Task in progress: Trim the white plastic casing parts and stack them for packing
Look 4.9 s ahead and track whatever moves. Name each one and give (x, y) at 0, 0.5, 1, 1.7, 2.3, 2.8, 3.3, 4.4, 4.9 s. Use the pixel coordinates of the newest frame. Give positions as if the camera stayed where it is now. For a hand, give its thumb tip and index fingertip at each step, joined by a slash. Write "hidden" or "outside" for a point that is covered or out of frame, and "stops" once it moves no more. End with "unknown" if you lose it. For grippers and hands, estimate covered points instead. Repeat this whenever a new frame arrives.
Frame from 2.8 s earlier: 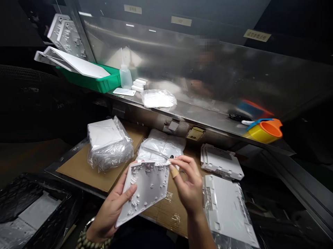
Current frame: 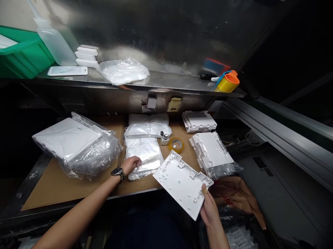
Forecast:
white plastic casing panel: (182, 183) (180, 183) (143, 199) (156, 195) (169, 180) (208, 182) (220, 153) (221, 159) (246, 243)
stack of bagged white casings: (212, 152) (212, 152) (212, 152) (212, 152) (212, 152) (212, 152) (212, 152) (220, 163) (248, 245)
clear plastic film piece: (145, 158) (145, 157) (153, 158) (150, 159) (162, 164) (204, 170) (220, 150) hidden hidden
left hand: (142, 163)/(141, 162) (140, 158)/(139, 158) (149, 162)/(144, 158) (146, 164)/(151, 162) (154, 160)/(160, 149) (203, 202)/(221, 175) (223, 175)/(218, 167) (218, 151)/(204, 148) unknown
right hand: (202, 184)/(197, 180) (200, 184)/(195, 179) (172, 171)/(163, 173) (178, 175)/(168, 176) (180, 199)/(179, 187) (228, 196)/(225, 187) (231, 159)/(226, 152) (229, 149)/(222, 152) outside

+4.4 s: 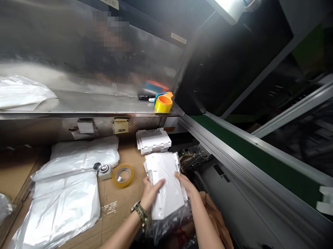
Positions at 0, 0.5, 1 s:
white plastic casing panel: (168, 187) outside outside
stack of bagged white casings: (165, 192) outside outside
right hand: (174, 172)/(171, 176) outside unknown

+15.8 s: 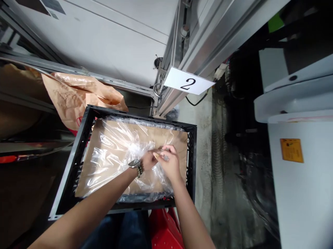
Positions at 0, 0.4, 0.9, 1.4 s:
right hand: (158, 152)/(162, 157) (168, 148)/(169, 152) (165, 161)/(162, 157) (162, 151)/(158, 148)

